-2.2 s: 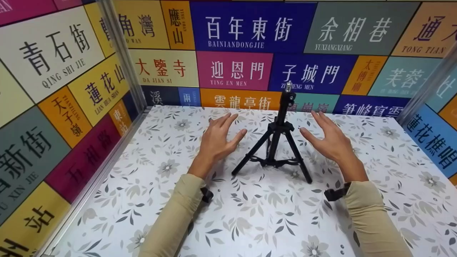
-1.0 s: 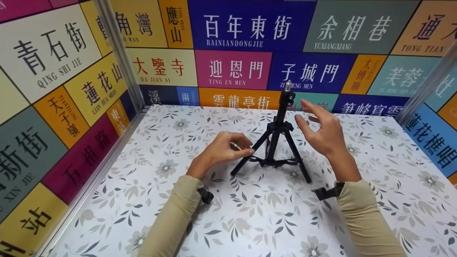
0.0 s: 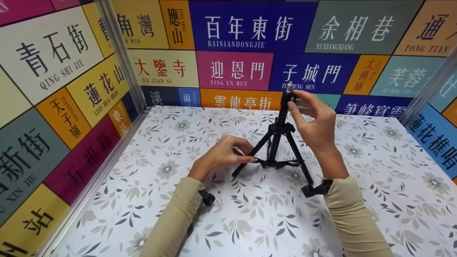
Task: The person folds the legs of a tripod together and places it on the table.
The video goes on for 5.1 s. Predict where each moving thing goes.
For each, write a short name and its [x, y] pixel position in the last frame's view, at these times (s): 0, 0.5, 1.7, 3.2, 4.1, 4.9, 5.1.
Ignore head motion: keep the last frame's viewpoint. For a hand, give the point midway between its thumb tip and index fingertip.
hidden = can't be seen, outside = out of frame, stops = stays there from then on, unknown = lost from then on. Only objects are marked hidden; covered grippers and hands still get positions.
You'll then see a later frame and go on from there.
left hand: [258, 154] [255, 156] [257, 155] [262, 151] [263, 149] stops

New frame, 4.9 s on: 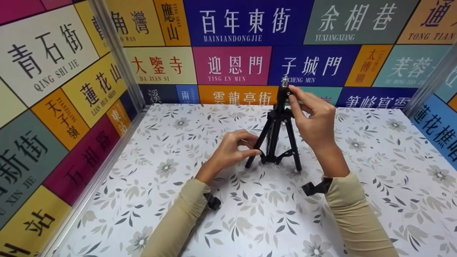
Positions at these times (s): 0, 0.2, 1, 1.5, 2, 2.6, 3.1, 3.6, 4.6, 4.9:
left hand: [264, 144] [264, 145] [266, 143] [266, 141] [267, 141] [268, 140] [269, 139] [271, 139] stops

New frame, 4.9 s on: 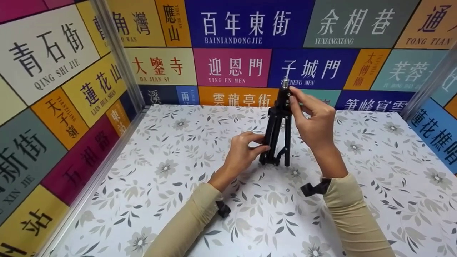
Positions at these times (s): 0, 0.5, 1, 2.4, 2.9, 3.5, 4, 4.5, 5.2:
right hand: [295, 90] [296, 91] [296, 92] [293, 139] [289, 138] [286, 139] [286, 139] [282, 143] [279, 145]

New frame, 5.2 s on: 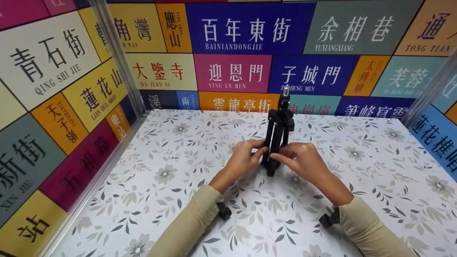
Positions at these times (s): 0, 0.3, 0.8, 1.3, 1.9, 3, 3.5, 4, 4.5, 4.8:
left hand: [272, 141] [272, 141] [271, 133] [274, 142] [278, 148] [278, 148] [279, 148] [278, 148] [273, 137] [267, 128]
right hand: [279, 152] [278, 153] [285, 149] [292, 141] [289, 141] [286, 142] [286, 142] [285, 144] [284, 149] [283, 152]

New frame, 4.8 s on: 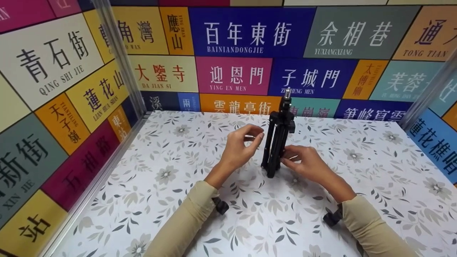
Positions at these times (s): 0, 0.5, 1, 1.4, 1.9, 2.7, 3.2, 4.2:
small black tripod: [278, 136] [279, 135] [278, 135] [274, 136] [268, 142] [258, 154] [259, 161] [259, 165]
left hand: [267, 130] [272, 103] [289, 103] [280, 104] [251, 116] [232, 142] [229, 156] [226, 161]
right hand: [283, 153] [285, 162] [282, 164] [282, 162] [294, 158] [301, 157] stops

